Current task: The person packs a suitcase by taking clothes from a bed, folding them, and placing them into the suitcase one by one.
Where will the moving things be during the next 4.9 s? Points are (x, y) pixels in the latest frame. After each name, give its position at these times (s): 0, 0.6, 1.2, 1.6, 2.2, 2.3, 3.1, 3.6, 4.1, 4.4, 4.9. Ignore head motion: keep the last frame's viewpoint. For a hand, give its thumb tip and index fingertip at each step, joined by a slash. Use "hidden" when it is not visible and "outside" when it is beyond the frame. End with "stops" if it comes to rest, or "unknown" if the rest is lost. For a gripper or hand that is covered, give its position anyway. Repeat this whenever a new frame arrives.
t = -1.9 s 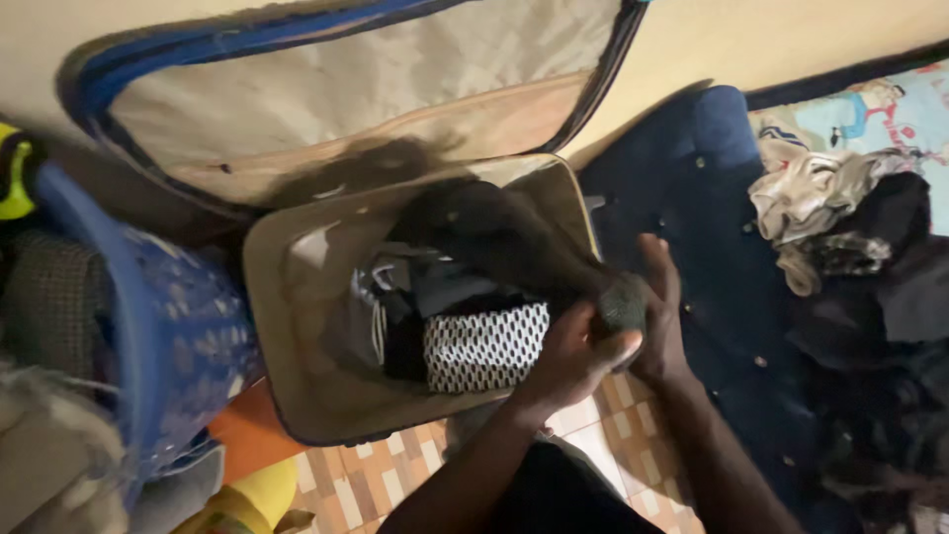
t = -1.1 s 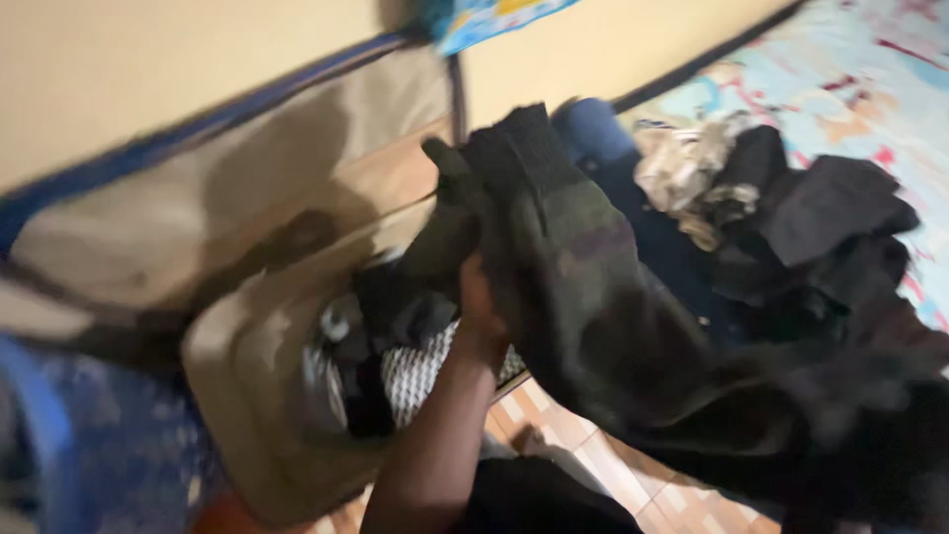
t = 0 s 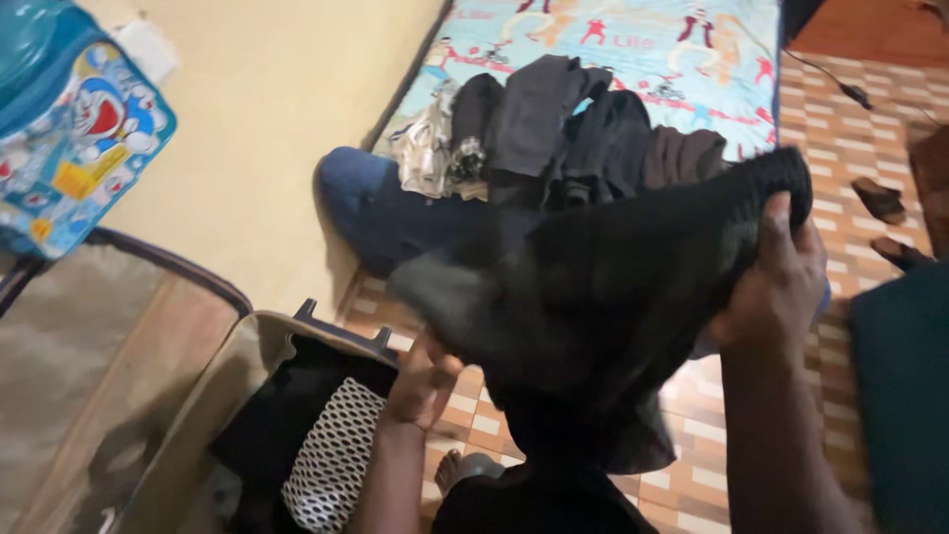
dark green checked garment: (593, 304) (595, 310) (553, 331) hidden (520, 249) (473, 307) (535, 199) (669, 222) (766, 42) (693, 111) (600, 255)
left hand: (449, 355)/(474, 311) (537, 340)/(560, 341) (421, 283)/(440, 299) (517, 262)/(512, 257) (583, 378)/(573, 325) (543, 327)/(546, 303) (497, 369)/(476, 325) (611, 293)/(591, 276) (549, 238)/(543, 233) (542, 243)/(534, 236) (571, 268)/(565, 267)
right hand: (782, 198)/(754, 179) (772, 174)/(712, 171) (729, 246)/(725, 260) (579, 292)/(572, 255) (534, 327)/(552, 253) (510, 396)/(540, 259) (527, 277)/(549, 204) (608, 321)/(592, 318) (666, 191)/(711, 171) (620, 234)/(660, 217) (564, 248)/(557, 243)

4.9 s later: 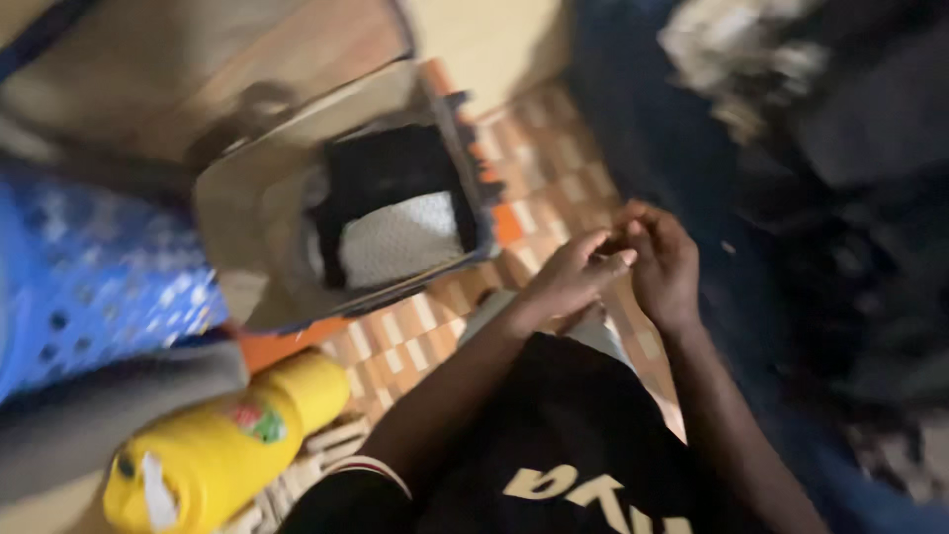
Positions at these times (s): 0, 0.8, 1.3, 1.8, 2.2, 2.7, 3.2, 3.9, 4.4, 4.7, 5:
black shirt with white striped trim: (383, 171) (383, 171) (403, 248) (473, 369) (430, 397) (256, 527) outside outside outside outside (330, 407)
left hand: (630, 258)/(626, 240) (446, 254)/(428, 256) (444, 259)/(457, 269) (479, 342)/(498, 324) (407, 263)/(427, 251) (425, 340)/(446, 331) (273, 283)/(312, 263) (461, 462)/(492, 453) (400, 381)/(421, 369) (374, 504)/(417, 451) (215, 237)/(257, 234)
right hand: (632, 227)/(627, 212) (584, 242)/(587, 225) (539, 270)/(545, 230) (584, 277)/(602, 242) (677, 373)/(696, 354) (471, 413)/(481, 389) (530, 440)/(526, 424) (438, 470)/(419, 445) (577, 514)/(563, 469) (442, 435)/(446, 387) (421, 390)/(416, 357)

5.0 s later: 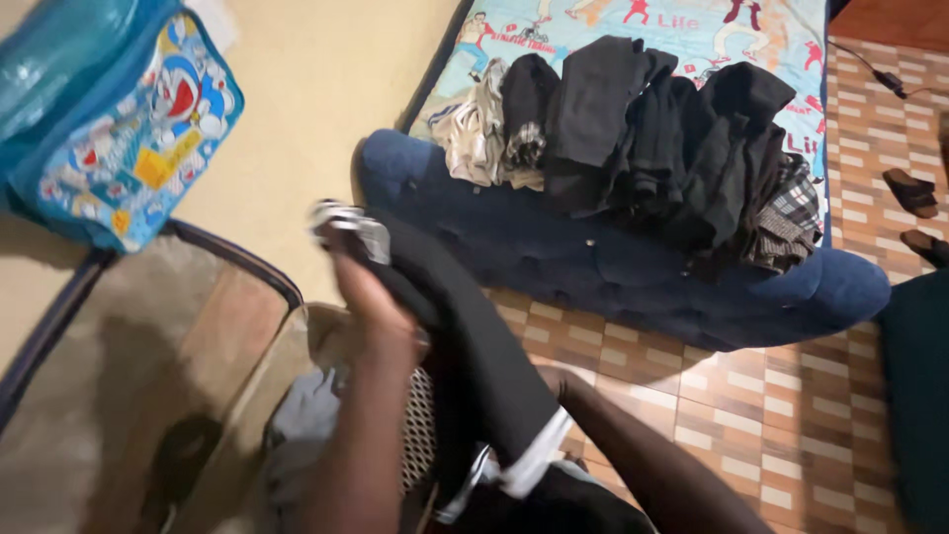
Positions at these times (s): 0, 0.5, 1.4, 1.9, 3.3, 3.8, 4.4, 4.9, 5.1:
black shirt with white striped trim: (460, 341) (399, 252) (490, 3) (442, 62) stops
black-and-white patterned garment: (418, 430) (418, 430) (418, 430) (418, 430) (501, 179) (521, 177) (541, 146) (553, 227) (534, 229)
left hand: (326, 224)/(357, 218) (226, 183)/(254, 162) (393, 288)/(385, 285) (438, 234)/(438, 224) (514, 240)/(560, 240) (460, 189)/(482, 176) (407, 200)/(393, 182) (557, 244)/(556, 199) (574, 268)/(578, 228)
right hand: (496, 388)/(476, 370) (496, 371)/(498, 350) (518, 132)/(553, 89) (481, 168)/(508, 133) (507, 140)/(482, 154) (624, 160)/(582, 158) (720, 122)/(719, 142) (649, 168)/(646, 168) (592, 184)/(559, 177)

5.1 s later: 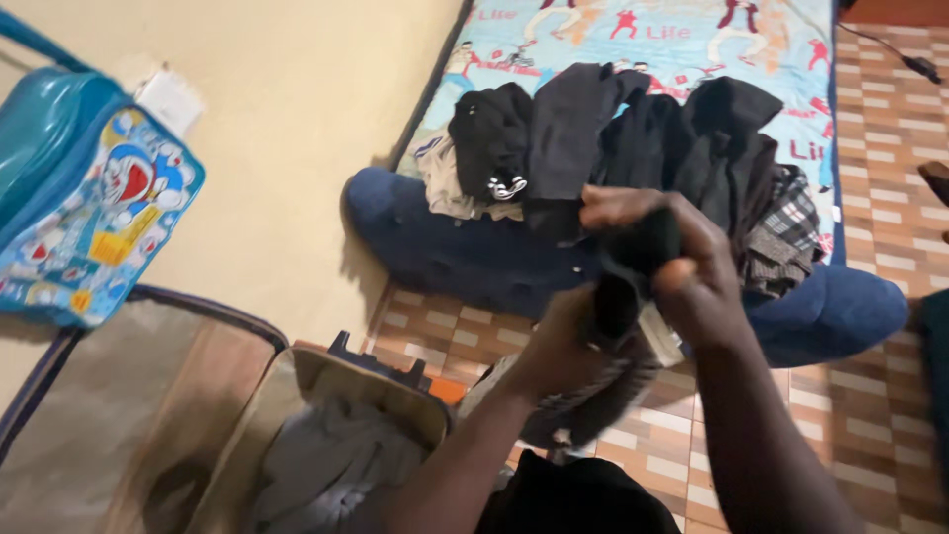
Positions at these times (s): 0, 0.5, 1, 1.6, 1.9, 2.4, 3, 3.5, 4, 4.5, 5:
black-and-white patterned garment: (615, 334) (393, 212) (486, 250) (495, 349) (479, 124) (470, 95) stops
grey sweatshirt: (334, 467) (334, 467) (334, 467) (334, 467) (334, 467) (334, 467) (377, 257) (360, 257) (185, 191) (309, 188) (451, 247)
left hand: (639, 347)/(638, 300) (265, 104)/(293, 88) (458, 161)/(428, 119) (424, 355)/(414, 325) (370, 352)/(367, 340) (414, 329)/(412, 323) (435, 300)/(440, 302) (381, 307)/(388, 302) (359, 328)/(371, 294) (445, 310)/(434, 271) (475, 247)/(470, 222)
right hand: (655, 256)/(614, 244) (511, 362)/(490, 341) (516, 342)/(499, 342) (529, 310)/(527, 313) (514, 153)/(505, 158) (560, 185)/(531, 191) (469, 223)/(465, 232) (479, 245)/(481, 244) (362, 255)/(372, 185) (436, 245)/(432, 188) (538, 299)/(518, 302)

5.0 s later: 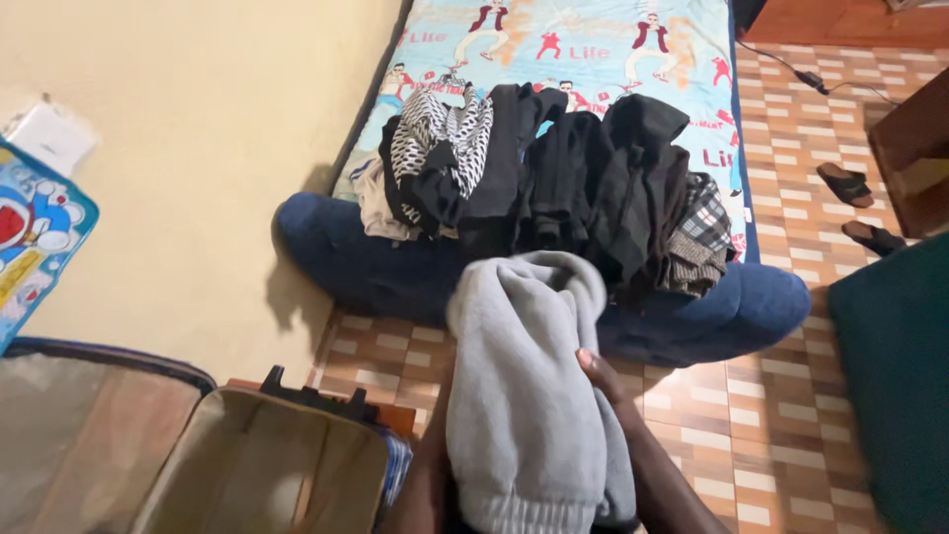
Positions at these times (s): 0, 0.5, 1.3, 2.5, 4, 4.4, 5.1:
grey sweatshirt: (534, 393) (512, 281) (486, 231) (396, 79) (396, 79) (396, 79) hidden
plaid sweater with ribbed hem: (698, 234) (698, 234) (698, 234) (698, 234) outside outside outside
left hand: (511, 315)/(496, 277) (511, 216)/(499, 194) (527, 269)/(509, 236) (699, 330)/(658, 289) outside outside outside
right hand: (588, 362)/(554, 358) (590, 338)/(584, 261) (516, 293)/(536, 249) (883, 424)/(872, 414) outside outside outside

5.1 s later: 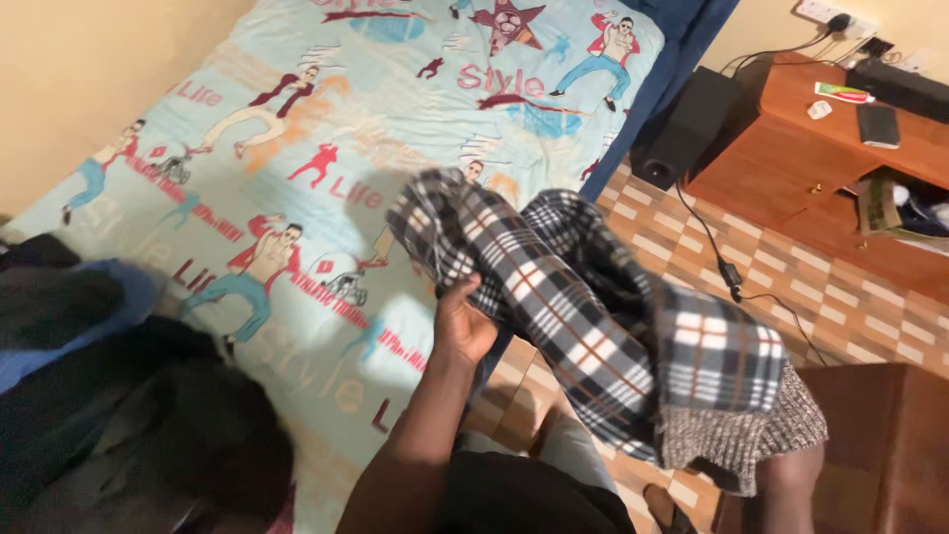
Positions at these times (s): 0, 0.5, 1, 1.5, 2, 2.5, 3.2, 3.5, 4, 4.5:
plaid sweater with ribbed hem: (593, 319) (567, 137) (509, 17) outside outside outside (471, 16) (484, 20) outside (474, 14)
left hand: (474, 278)/(484, 254) (442, 133)/(460, 119) (386, 63)/(390, 55) (447, 55)/(453, 49) outside outside (485, 9)/(460, 11) (453, 76)/(451, 77) (490, 35)/(485, 33) (478, 38)/(472, 35)
right hand: (781, 379)/(767, 370) (701, 130)/(681, 127) outside outside outside outside (498, 34)/(490, 41) outside/(502, 2) (525, 11)/(520, 28) (526, 6)/outside

